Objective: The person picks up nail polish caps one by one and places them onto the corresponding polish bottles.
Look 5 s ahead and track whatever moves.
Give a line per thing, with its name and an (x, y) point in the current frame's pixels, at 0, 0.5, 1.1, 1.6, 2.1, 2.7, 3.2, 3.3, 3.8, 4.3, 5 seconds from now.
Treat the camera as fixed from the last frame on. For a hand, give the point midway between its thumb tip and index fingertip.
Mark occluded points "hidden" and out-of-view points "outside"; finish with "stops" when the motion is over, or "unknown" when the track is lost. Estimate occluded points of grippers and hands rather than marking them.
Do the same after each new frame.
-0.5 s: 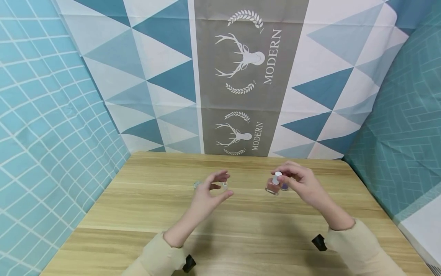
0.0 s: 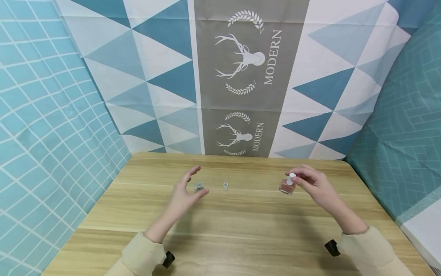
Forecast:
pink nail polish bottle: (287, 187) (296, 188) (301, 187) (300, 188) (300, 192) stops
white cap of the pink polish: (291, 179) (300, 179) (305, 179) (303, 181) (303, 184) stops
left hand: (200, 179) (193, 180) (192, 183) (194, 187) (194, 190) stops
right hand: (287, 178) (297, 178) (303, 179) (301, 181) (301, 183) (300, 185) (302, 182) (302, 179) (293, 168) (276, 159) (253, 161)

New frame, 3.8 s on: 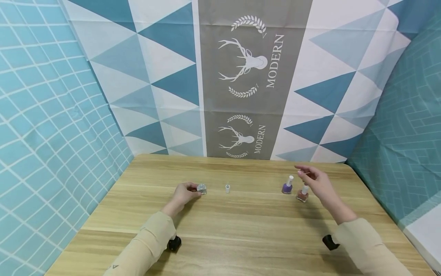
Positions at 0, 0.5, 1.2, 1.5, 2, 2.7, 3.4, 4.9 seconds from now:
white brush cap of the clear polish: (227, 188) (227, 188) (227, 188) (227, 188) (227, 188) (227, 188) (228, 187) (241, 183)
right hand: (295, 170) (278, 161) (255, 163) (248, 168) (239, 173) (230, 181) (223, 188) (237, 185)

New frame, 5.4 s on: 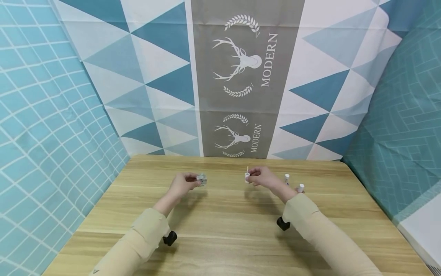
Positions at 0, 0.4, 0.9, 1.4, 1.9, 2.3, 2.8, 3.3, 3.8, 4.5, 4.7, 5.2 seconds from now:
clear nail polish bottle: (201, 179) (203, 176) (205, 173) (212, 172) (223, 177) (234, 182) (242, 191) (244, 194) (245, 197) stops
white brush cap of the clear polish: (247, 177) (255, 172) (266, 164) (274, 154) (276, 153) (273, 159) (265, 172) (266, 176) (266, 180) (266, 181) (266, 183) (264, 185)
left hand: (195, 181) (198, 177) (199, 175) (206, 173) (218, 179) (228, 185) (237, 193) (239, 197) (240, 199) stops
right hand: (243, 178) (252, 172) (262, 164) (270, 154) (272, 155) (270, 161) (261, 174) (263, 179) (262, 182) (261, 184) (261, 186) (259, 188)

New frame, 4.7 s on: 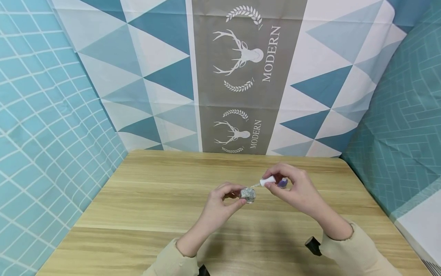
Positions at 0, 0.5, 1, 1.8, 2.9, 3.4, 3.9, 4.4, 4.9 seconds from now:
white brush cap of the clear polish: (267, 181) (266, 183) (264, 186) (261, 186) (258, 186) stops
right hand: (262, 183) (261, 186) (258, 190) (255, 188) (252, 190) (250, 188) (252, 182) stops

